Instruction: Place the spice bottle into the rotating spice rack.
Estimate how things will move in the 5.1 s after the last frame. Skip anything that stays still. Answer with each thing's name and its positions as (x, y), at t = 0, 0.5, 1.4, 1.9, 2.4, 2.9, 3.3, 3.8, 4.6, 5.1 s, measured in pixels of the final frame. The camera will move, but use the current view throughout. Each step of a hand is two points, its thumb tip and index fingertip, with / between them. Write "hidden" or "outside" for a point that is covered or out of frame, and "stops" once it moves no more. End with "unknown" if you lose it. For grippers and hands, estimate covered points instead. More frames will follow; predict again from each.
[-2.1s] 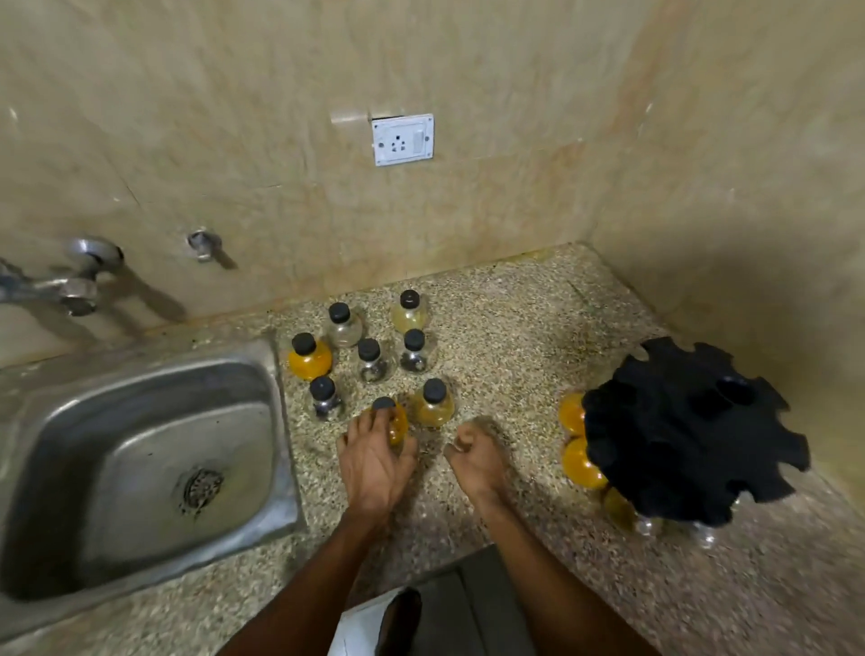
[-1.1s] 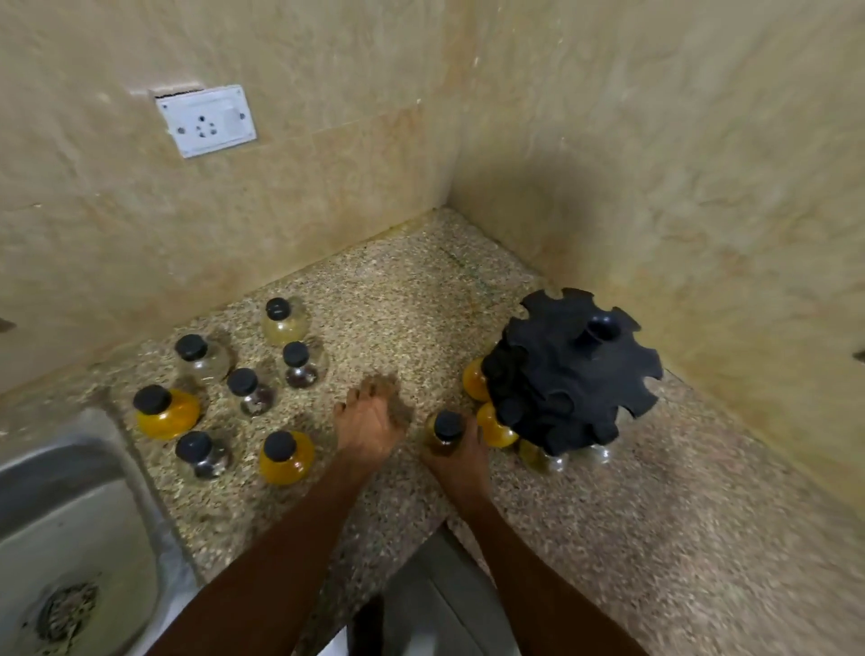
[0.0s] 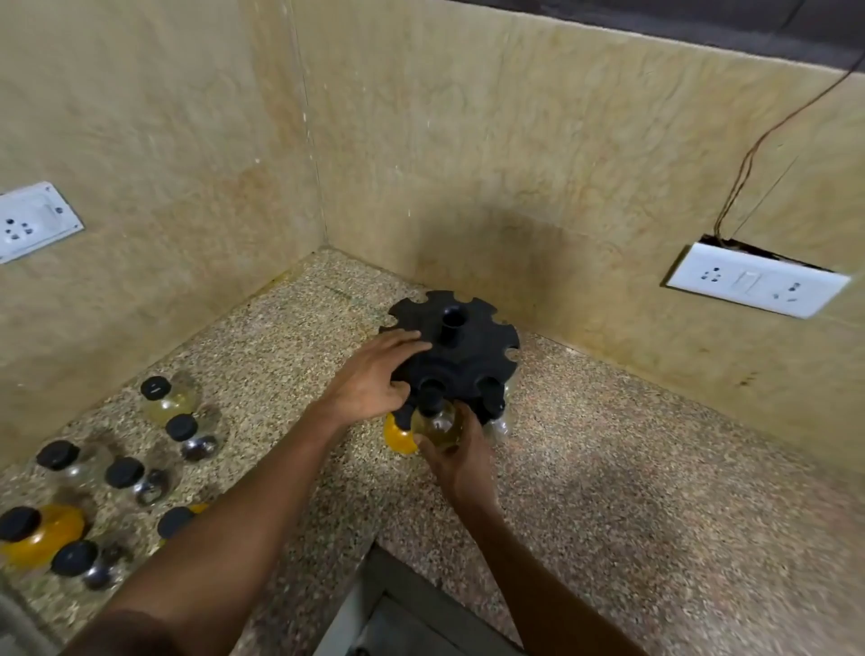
black rotating spice rack: (450, 352) (454, 346) (456, 347) (456, 347) (456, 347) (456, 347) (453, 339) (450, 334) (444, 346) (444, 346)
orange spice bottle: (182, 519) (182, 519) (182, 519) (182, 519) (186, 532) (416, 463) (534, 415) (509, 393) (468, 392) (468, 392)
left hand: (400, 387)/(424, 344) (435, 420)/(446, 358) (376, 427)/(359, 381) (171, 568)/(119, 552) (194, 603)/(149, 576) (342, 437)/(322, 420) (493, 376)/(492, 346) (512, 389)/(489, 347) (304, 461)/(267, 441) (151, 617)/(58, 612)
right hand: (417, 435)/(452, 399) (429, 422)/(460, 390) (411, 460)/(419, 449) (217, 553)/(239, 495) (178, 572)/(197, 494) (398, 495)/(417, 443) (514, 436)/(547, 400) (491, 410)/(512, 374) (382, 516)/(382, 511) (120, 602)/(136, 531)

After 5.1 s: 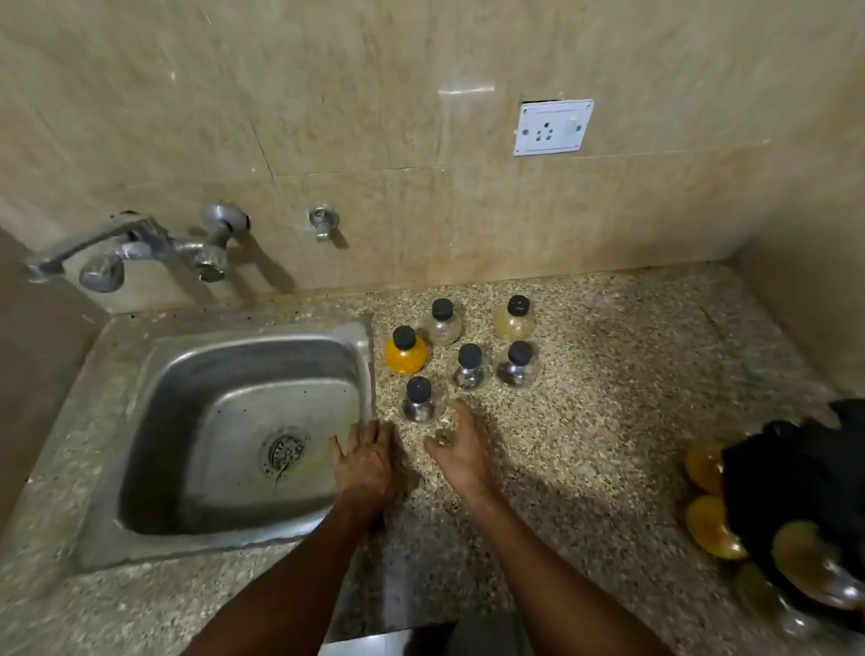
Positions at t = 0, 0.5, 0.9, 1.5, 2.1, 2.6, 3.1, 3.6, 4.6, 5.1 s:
black rotating spice rack: (808, 494) (808, 494) (808, 494) (835, 461) (839, 464) (860, 468) outside outside stops
clear bottle with dark spice: (419, 399) (438, 408) (616, 486) outside outside outside outside stops
clear bottle with dark spice: (519, 363) (519, 363) (519, 363) (519, 363) (519, 363) (519, 363) (519, 363) (519, 363) (541, 393) (724, 550)
left hand: (424, 470)/(387, 413) (411, 456)/(389, 408) (567, 490)/(538, 436) outside outside outside outside (546, 463)/(513, 417) (510, 451)/(477, 395) (658, 474)/(653, 442)
right hand: (419, 444)/(449, 404) (413, 425)/(446, 386) (585, 496)/(631, 460) outside outside outside outside (590, 522)/(596, 519) (514, 401)/(550, 380) (679, 550)/(739, 532)

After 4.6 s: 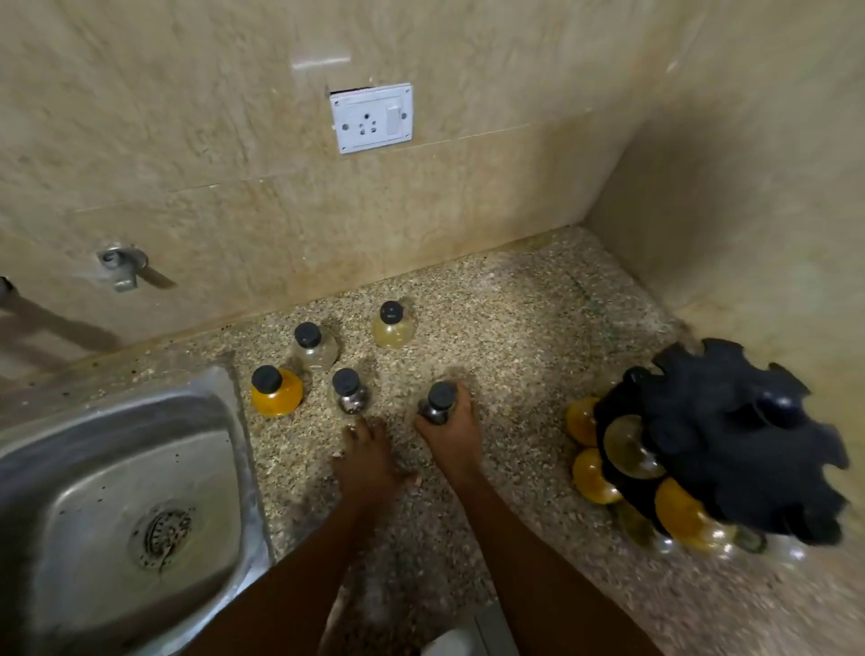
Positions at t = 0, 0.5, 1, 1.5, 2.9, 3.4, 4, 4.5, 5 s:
black rotating spice rack: (741, 436) (741, 436) (738, 434) (735, 430) (721, 423) (721, 423) (721, 423) (721, 423) (703, 400)
clear bottle with dark spice: (438, 403) (606, 519) (776, 626) (772, 537) (724, 507) stops
clear bottle with dark spice: (350, 391) (350, 391) (350, 391) (350, 391) (350, 391) (350, 391) (364, 394) (550, 487) (774, 655)
left hand: (418, 471)/(375, 417) (553, 474)/(546, 440) (808, 539)/(783, 525) (794, 508)/(785, 478) (722, 502)/(703, 449) (382, 464)/(329, 416) (360, 464)/(317, 418) (500, 468)/(477, 412) (834, 526)/(791, 502)
right hand: (411, 419)/(446, 387) (581, 545)/(631, 509) outside/(822, 645) (775, 583)/(848, 553) (660, 587)/(680, 585) (422, 487)/(429, 473) (342, 418)/(371, 369) (518, 507)/(559, 465) outside/(787, 631)

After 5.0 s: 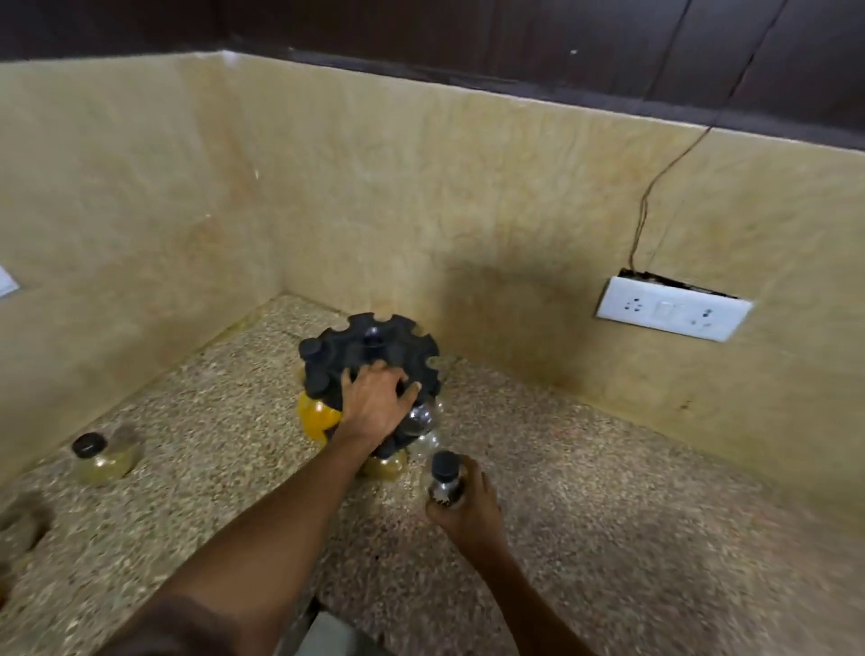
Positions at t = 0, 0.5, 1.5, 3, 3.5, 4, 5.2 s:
black rotating spice rack: (372, 363) (376, 363) (377, 361) (380, 367) (380, 367) (380, 367) (390, 366)
clear bottle with dark spice: (445, 479) (453, 438) (423, 406) hidden hidden (392, 420) (392, 420)
pale yellow spice bottle: (103, 459) (103, 459) (103, 459) (103, 459) (107, 456) (238, 470) (458, 436)
left hand: (417, 383)/(405, 386) (433, 391)/(418, 388) (426, 404)/(401, 373) (156, 538)/(84, 525) (154, 539)/(80, 528) (177, 527)/(121, 509) (413, 390)/(400, 391)
right hand: (422, 505)/(455, 462) (426, 460)/(461, 422) (401, 427)/(422, 391) (146, 493)/(168, 451) (76, 479)/(110, 437) (205, 493)/(234, 451) (430, 452)/(464, 417)

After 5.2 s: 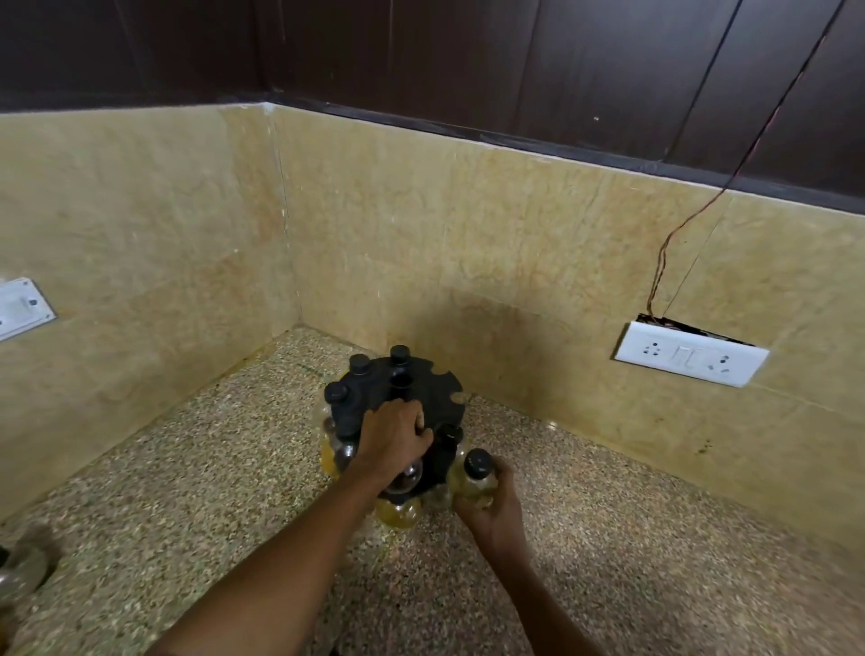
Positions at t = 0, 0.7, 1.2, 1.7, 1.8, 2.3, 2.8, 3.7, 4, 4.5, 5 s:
black rotating spice rack: (399, 403) (394, 404) (391, 401) (391, 399) (391, 399) (398, 402) (398, 402) (398, 402) (398, 402) (398, 402) (380, 398)
pale yellow spice bottle: (473, 476) (436, 456) (434, 445) (435, 446) (435, 447) (426, 455) stops
orange spice bottle: outside outside outside outside outside outside outside (9, 632) (187, 562) (369, 534) (484, 515)
left hand: (430, 429)/(418, 430) (435, 452)/(405, 418) (430, 444)/(405, 416) (431, 445)/(406, 418) (432, 444)/(406, 417) (412, 445)/(397, 414) (28, 653)/outside outside outside (316, 473)/(297, 441) (442, 427)/(429, 436)
right hand: (452, 494)/(482, 457) (418, 467)/(441, 433) (418, 460)/(437, 427) (414, 458)/(435, 424) (415, 457)/(437, 424) (435, 504)/(449, 487) (198, 632)/(192, 621) outside/(40, 601) (162, 605)/(211, 533) (340, 567)/(381, 513) (456, 536)/(496, 493)

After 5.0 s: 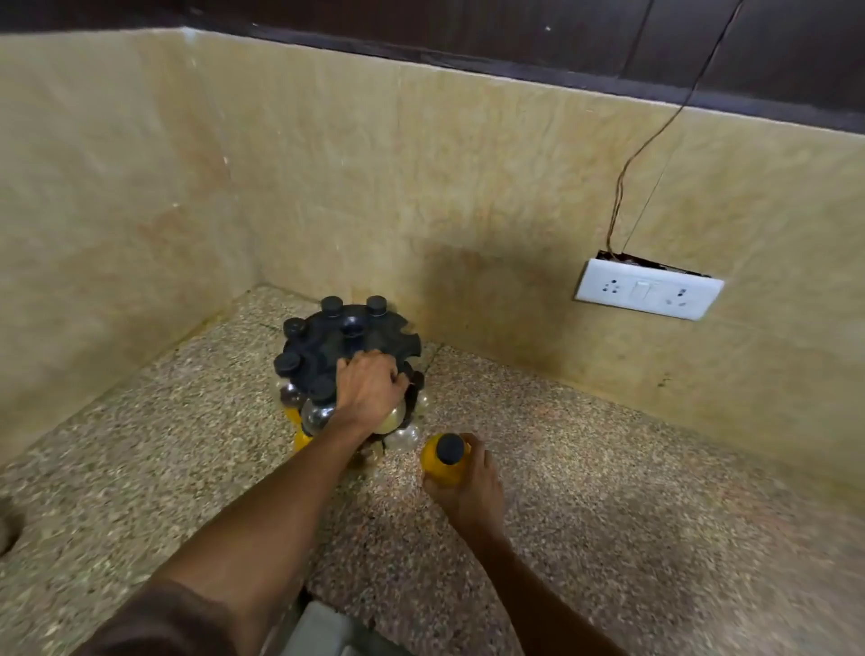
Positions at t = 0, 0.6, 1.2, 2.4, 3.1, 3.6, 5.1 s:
black rotating spice rack: (350, 352) (367, 359) (367, 357) (367, 355) (377, 349) (394, 354) (394, 354)
orange spice bottle: (446, 459) (412, 409) (372, 422) (370, 410) (381, 407) stops
clear bottle with pale spice: outside outside outside outside outside outside (41, 505)
left hand: (404, 376)/(391, 385) (350, 376)/(363, 356) (338, 383)/(354, 367) (367, 406)/(358, 362) (337, 383)/(316, 334) (154, 510)/(127, 501) (64, 582)/outside
right hand: (419, 479)/(460, 437) (385, 432)/(423, 386) (348, 447)/(382, 401) (347, 432)/(373, 376) (344, 453)/(382, 417) (276, 507)/(287, 501) (16, 536)/(37, 497)

